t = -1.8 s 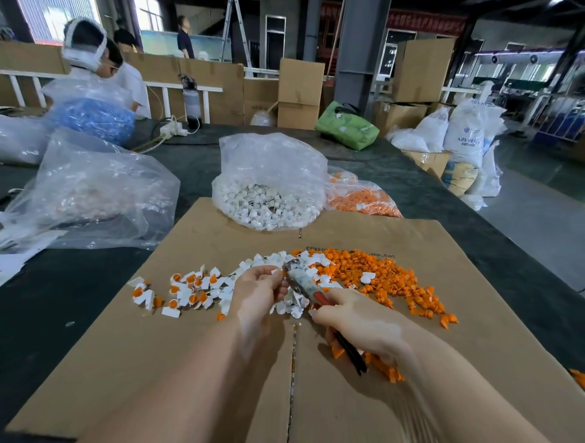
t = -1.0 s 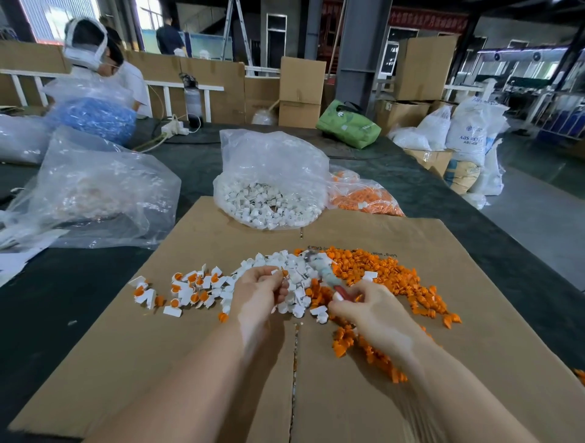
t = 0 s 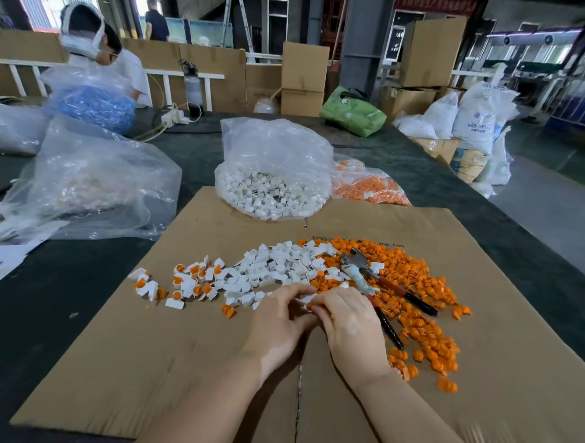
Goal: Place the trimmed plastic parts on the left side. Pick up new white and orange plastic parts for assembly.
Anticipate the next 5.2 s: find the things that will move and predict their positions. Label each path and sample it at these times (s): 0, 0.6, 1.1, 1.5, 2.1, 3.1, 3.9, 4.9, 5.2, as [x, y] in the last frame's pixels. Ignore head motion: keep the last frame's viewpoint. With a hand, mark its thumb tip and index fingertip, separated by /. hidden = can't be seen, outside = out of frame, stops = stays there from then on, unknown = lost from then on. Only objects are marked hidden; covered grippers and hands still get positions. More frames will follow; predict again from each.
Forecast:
white and orange plastic part: [307, 300] [306, 300] [307, 303] [250, 266] hidden hidden hidden hidden hidden
white and orange plastic part: hidden hidden hidden hidden hidden hidden [304, 286] [308, 297] [307, 299]
left hand: [319, 313]/[320, 288] [314, 310]/[315, 290] [315, 312]/[315, 290] [256, 268]/[265, 261] [241, 265]/[243, 251] [310, 298]/[303, 295] [302, 285]/[303, 286] [299, 296]/[304, 290] [302, 295]/[312, 285]
right hand: [318, 304]/[315, 307] [315, 305]/[314, 308] [318, 312]/[322, 316] [323, 298]/[322, 304] [351, 310]/[337, 303] [351, 296]/[348, 291] [322, 298]/[325, 302] [317, 301]/[317, 301] [312, 306]/[305, 285]

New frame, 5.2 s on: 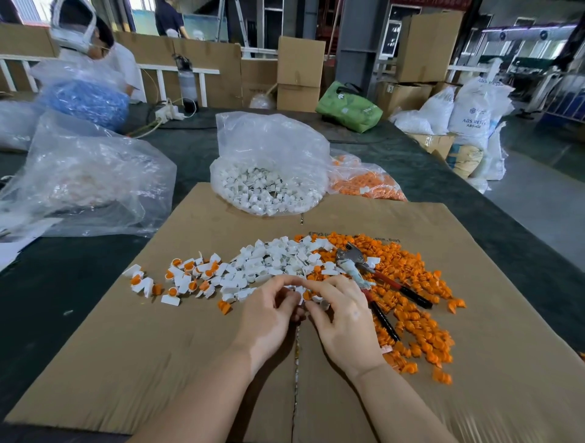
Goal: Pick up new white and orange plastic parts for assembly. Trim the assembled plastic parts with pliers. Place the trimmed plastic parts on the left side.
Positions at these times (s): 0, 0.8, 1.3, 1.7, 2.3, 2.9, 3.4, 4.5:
pliers with red and black handles: [375, 282] [375, 282] [375, 282] [374, 275] [330, 281] [335, 288] [365, 274] [378, 285]
white and orange plastic part: [303, 293] [300, 291] [305, 287] [301, 280] [288, 253] [291, 255] [292, 274] [299, 290]
left hand: [298, 290]/[308, 280] [304, 290]/[306, 283] [299, 284]/[301, 278] [300, 282]/[301, 276] [284, 254]/[283, 251] [287, 257]/[288, 253] [289, 274]/[291, 265] [302, 309]/[308, 279]
right hand: [308, 300]/[301, 280] [310, 301]/[302, 283] [360, 280]/[376, 258] [364, 277]/[385, 272] [329, 281]/[330, 298] [328, 299]/[333, 298] [343, 277]/[369, 273] [307, 299]/[307, 302]

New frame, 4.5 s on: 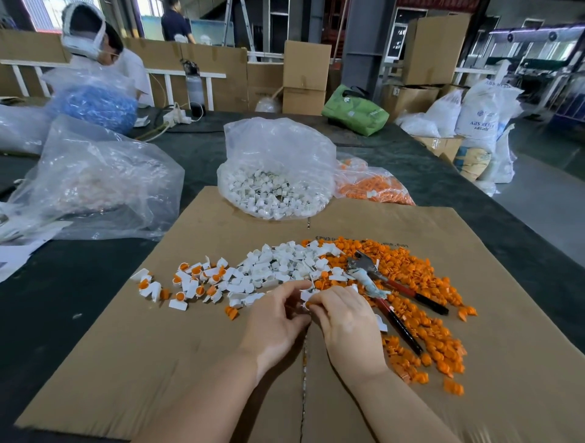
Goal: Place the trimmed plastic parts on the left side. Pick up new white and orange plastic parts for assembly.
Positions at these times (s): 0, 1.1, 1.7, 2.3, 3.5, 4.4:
white and orange plastic part: [306, 296] [306, 299] [217, 268] hidden hidden hidden
left hand: [309, 315]/[316, 285] [311, 307]/[313, 291] [212, 269]/[224, 267] [270, 284]/[273, 273] [321, 300]/[317, 286] [315, 284]/[315, 288]
right hand: [315, 306]/[314, 309] [313, 304]/[315, 308] [326, 300]/[325, 304] [337, 314]/[347, 307] [343, 306]/[339, 303] [331, 298]/[334, 302]

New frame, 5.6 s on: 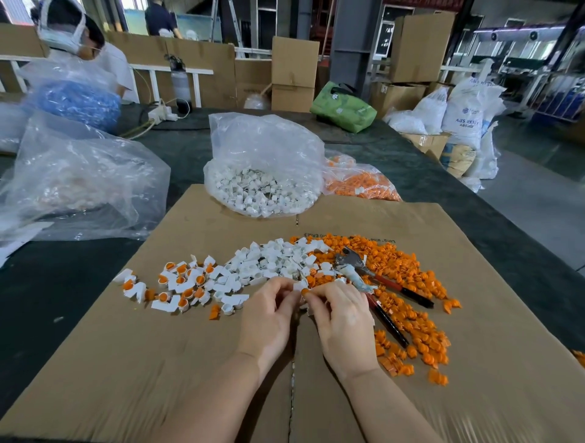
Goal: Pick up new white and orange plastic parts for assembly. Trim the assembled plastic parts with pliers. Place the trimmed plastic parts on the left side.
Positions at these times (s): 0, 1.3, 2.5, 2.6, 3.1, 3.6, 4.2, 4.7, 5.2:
pliers with red and black handles: [374, 286] [374, 286] [321, 293] [320, 294] [322, 291] [375, 279] [395, 287] stops
white and orange plastic part: [303, 290] [298, 285] [278, 258] [277, 259] [279, 262] [287, 278] [301, 290] stops
left hand: [297, 289]/[301, 289] [297, 281]/[298, 274] [274, 258]/[276, 255] [273, 259]/[275, 255] [277, 263]/[279, 258] [284, 274]/[290, 264] [295, 283]/[303, 279] [305, 304]/[307, 282] [304, 302]/[308, 280]
right hand: [307, 296]/[309, 299] [357, 279]/[378, 263] [319, 296]/[329, 310] [319, 299]/[326, 311] [315, 294]/[328, 303] [363, 281]/[384, 269] [315, 308]/[307, 293] [317, 303]/[312, 293] [307, 301]/[308, 302]

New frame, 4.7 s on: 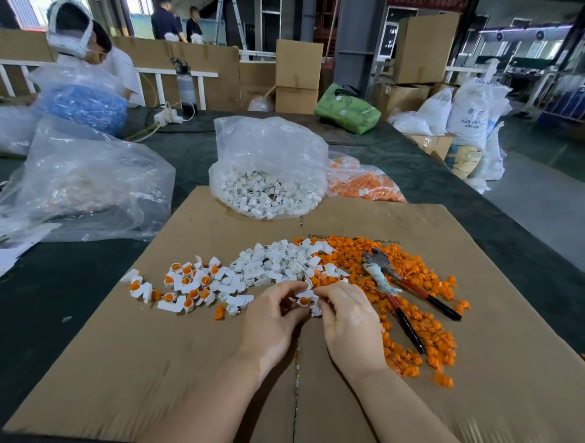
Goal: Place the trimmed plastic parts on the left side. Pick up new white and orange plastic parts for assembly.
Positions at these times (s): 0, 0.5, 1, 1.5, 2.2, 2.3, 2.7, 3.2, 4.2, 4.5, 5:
white and orange plastic part: [305, 298] [303, 294] [202, 263] hidden hidden hidden hidden hidden hidden hidden hidden
white and orange plastic part: hidden hidden [277, 309] [277, 309] [291, 312] [293, 310] [306, 287] [309, 289] [305, 293] stops
left hand: [309, 305]/[311, 283] [308, 304]/[313, 281] [202, 263]/[203, 260] [279, 289]/[286, 282] [296, 306]/[300, 293] [295, 301]/[300, 293] [309, 289]/[310, 286] [303, 291]/[305, 294] [294, 291]/[301, 283] [298, 294]/[308, 287] [298, 293]/[306, 287]
right hand: [321, 304]/[316, 294] [311, 302]/[312, 303] [339, 292]/[338, 291] [335, 314]/[327, 293] [335, 309]/[330, 306] [332, 302]/[328, 304] [316, 302]/[313, 301] [317, 296]/[321, 302] [309, 304]/[313, 291] [309, 304]/[304, 288] [311, 304]/[306, 291]

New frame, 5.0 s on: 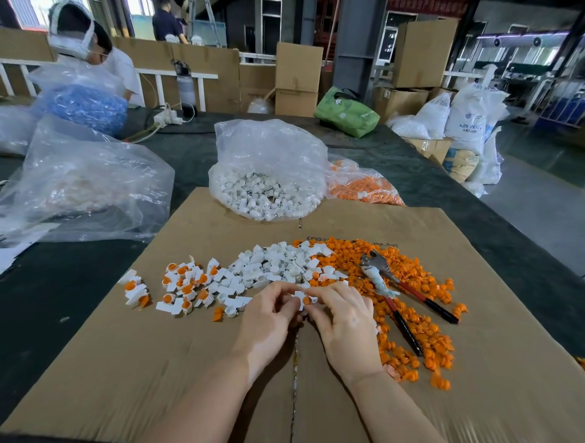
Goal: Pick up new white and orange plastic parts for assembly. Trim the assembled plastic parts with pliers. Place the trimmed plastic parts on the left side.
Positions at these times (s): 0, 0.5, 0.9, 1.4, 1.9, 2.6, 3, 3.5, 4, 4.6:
pliers with red and black handles: [397, 292] [397, 292] [396, 289] [396, 285] [331, 301] [330, 302] [329, 302] [393, 286] stops
white and orange plastic part: [304, 299] [305, 296] [301, 289] [298, 287] [286, 268] [285, 268] [286, 272] [295, 287] [300, 293] [298, 297]
left hand: [297, 295]/[305, 289] [304, 291]/[302, 289] [300, 288]/[299, 288] [297, 283]/[296, 281] [289, 270]/[287, 269] [286, 272]/[287, 271] [287, 276]/[288, 274] [290, 284]/[300, 274] [293, 287]/[302, 276] [306, 307]/[308, 289]
right hand: [309, 306]/[305, 293] [315, 308]/[316, 283] [382, 296]/[405, 283] [387, 281]/[405, 282] [329, 297]/[343, 314] [312, 288]/[328, 310] [314, 295]/[322, 303] [369, 286]/[394, 269] [308, 311]/[305, 303] [307, 309]/[303, 305]

